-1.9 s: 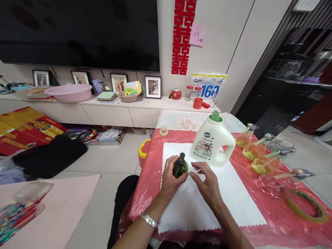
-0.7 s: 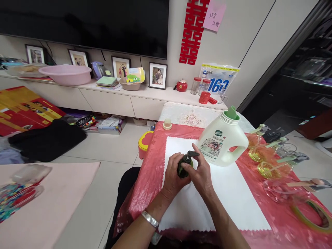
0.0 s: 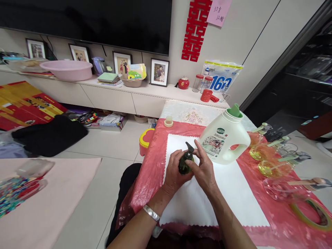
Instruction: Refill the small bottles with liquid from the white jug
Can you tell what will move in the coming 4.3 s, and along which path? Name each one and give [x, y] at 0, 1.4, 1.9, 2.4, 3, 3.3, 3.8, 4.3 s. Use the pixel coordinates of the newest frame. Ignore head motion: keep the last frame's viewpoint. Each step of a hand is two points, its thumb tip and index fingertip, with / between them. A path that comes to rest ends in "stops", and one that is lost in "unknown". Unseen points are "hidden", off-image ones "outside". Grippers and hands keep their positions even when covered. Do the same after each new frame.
dark pump head with tube: [189, 151] [202, 147] [213, 153] [194, 152] [191, 154] stops
white jug with green spout: [224, 137] [224, 137] [224, 137] [224, 137] [224, 137] [223, 139] [225, 145] [247, 177]
right hand: [188, 160]/[194, 141] [201, 153]/[209, 133] [213, 158]/[214, 147] [193, 156]/[195, 152] [245, 150]/[251, 144] [234, 147]/[237, 146] [237, 149]/[240, 149] [272, 177]/[275, 172]

